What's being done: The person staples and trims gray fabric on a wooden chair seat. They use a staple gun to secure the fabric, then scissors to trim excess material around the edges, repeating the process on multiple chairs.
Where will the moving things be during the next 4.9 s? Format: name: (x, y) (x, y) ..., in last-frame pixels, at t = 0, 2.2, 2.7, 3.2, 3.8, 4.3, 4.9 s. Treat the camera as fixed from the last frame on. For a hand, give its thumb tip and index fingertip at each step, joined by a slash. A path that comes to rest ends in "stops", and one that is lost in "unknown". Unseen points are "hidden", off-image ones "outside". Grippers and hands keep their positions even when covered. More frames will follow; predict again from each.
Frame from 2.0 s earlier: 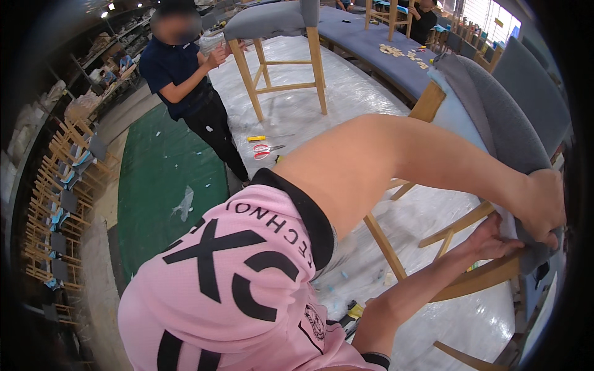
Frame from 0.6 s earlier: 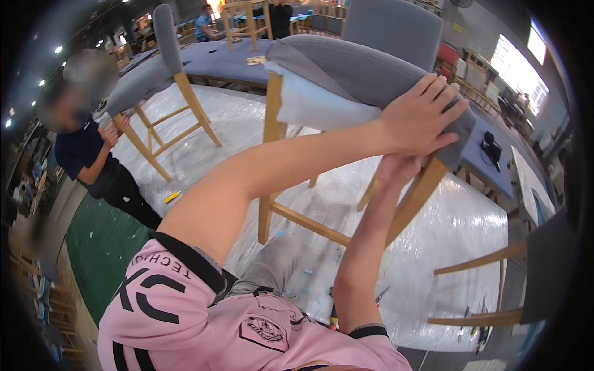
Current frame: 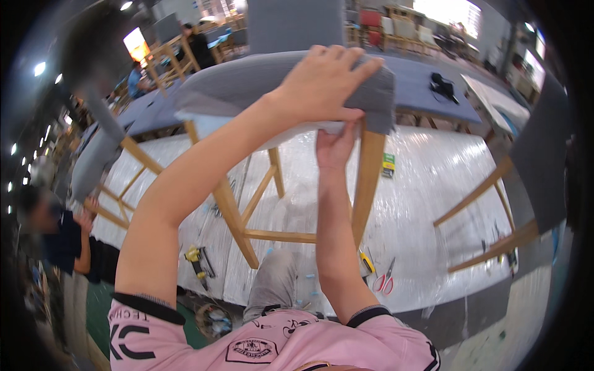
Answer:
wooden chair with gray upholstery: (292, 125) hidden hidden (299, 123) (300, 127) (294, 126) (281, 116)
yellow and black pneumatic staple gun: (366, 265) (366, 265) (363, 293) (387, 283) (352, 186) (353, 173) (338, 199)
right hand: (355, 117)/(350, 104) (345, 288)/(335, 289) (354, 284)/(348, 281) (387, 286)/(392, 280) (328, 180)/(337, 174) (327, 168)/(339, 157) (359, 183)/(370, 181)

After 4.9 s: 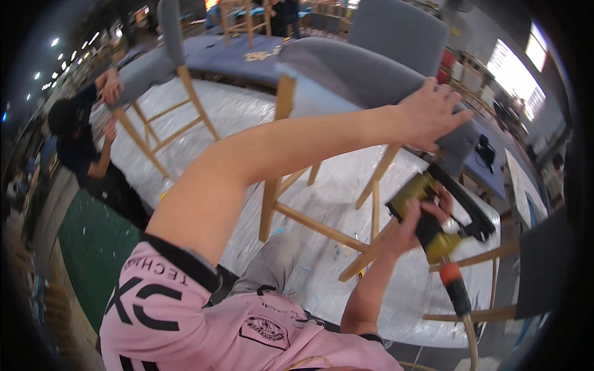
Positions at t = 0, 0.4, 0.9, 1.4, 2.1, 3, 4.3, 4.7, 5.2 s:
wooden chair with gray upholstery: (367, 116) (363, 117) (359, 111) (357, 114) (359, 135) (374, 161) (381, 127) (365, 101) (349, 95)
yellow and black pneumatic staple gun: (432, 213) (376, 309) (337, 295) (323, 291) stops
left hand: (436, 142)/(466, 114) (444, 140)/(462, 108) (441, 139)/(463, 107) (445, 143)/(466, 111) (409, 146)/(411, 113) (357, 159)/(364, 167) (338, 86)/(334, 77) (307, 66)/(307, 39) (300, 85)/(296, 37)
right hand: (414, 203)/(423, 205) (381, 305)/(381, 301) (340, 291)/(335, 288) (322, 290)/(317, 295) (437, 211)/(410, 200) (513, 179)/(509, 169) (462, 124)/(466, 117) (379, 267)/(385, 266) (364, 292)/(376, 295)

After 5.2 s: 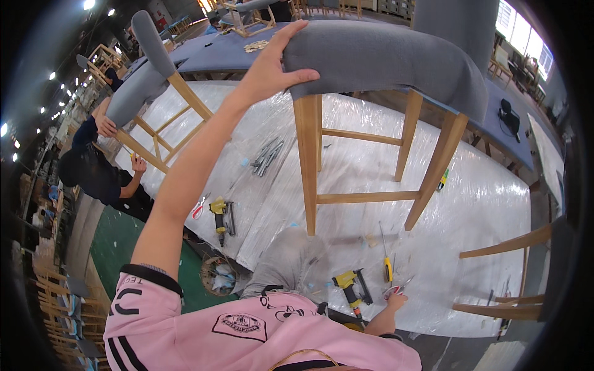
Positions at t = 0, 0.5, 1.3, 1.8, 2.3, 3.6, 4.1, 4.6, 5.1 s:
wooden chair with gray upholstery: (376, 88) (376, 97) (375, 102) (374, 103) (376, 103) (394, 93) (379, 100) (378, 92) (381, 90)
red and white handled scissors: (397, 291) (358, 223) (307, 150) (314, 150) (313, 148) (360, 254) (353, 259) stops
left hand: (320, 79)/(310, 26) (311, 94)/(308, 35) (305, 101)/(308, 41) (303, 105)/(304, 39) (304, 102)/(306, 41) (333, 55)/(331, 31) (366, 71)/(350, 28) (364, 49)/(348, 27) (346, 57)/(350, 24)
right hand: (393, 292)/(404, 295) (354, 222)/(365, 204) (295, 156)/(324, 127) (302, 152)/(325, 132) (300, 149)/(323, 128) (349, 257)/(353, 254) (349, 119)/(343, 111) (332, 88)/(330, 86) (333, 83)/(333, 77)

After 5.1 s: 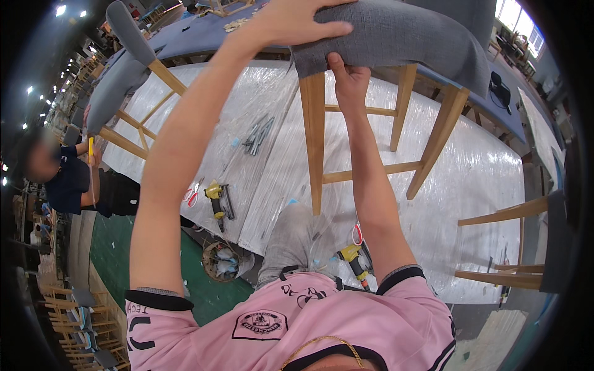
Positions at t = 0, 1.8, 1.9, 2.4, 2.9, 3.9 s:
wooden chair with gray upholstery: (385, 63) (388, 75) (378, 69) (377, 71) (389, 72) (399, 82)
yellow and black pneumatic staple gun: (355, 260) (355, 260) (355, 260) (355, 260) (363, 266) (381, 167)
left hand: (350, 29)/outside (342, 70)/(371, 18) (332, 62)/(363, 13) (335, 53)/(368, 10) (330, 52)/(370, 10) (330, 58)/(364, 10)
right hand: (333, 55)/(331, 49) (337, 85)/(334, 84) (341, 125)/(340, 123) (359, 272)/(350, 274) (368, 252)/(358, 251) (348, 151)/(364, 130)

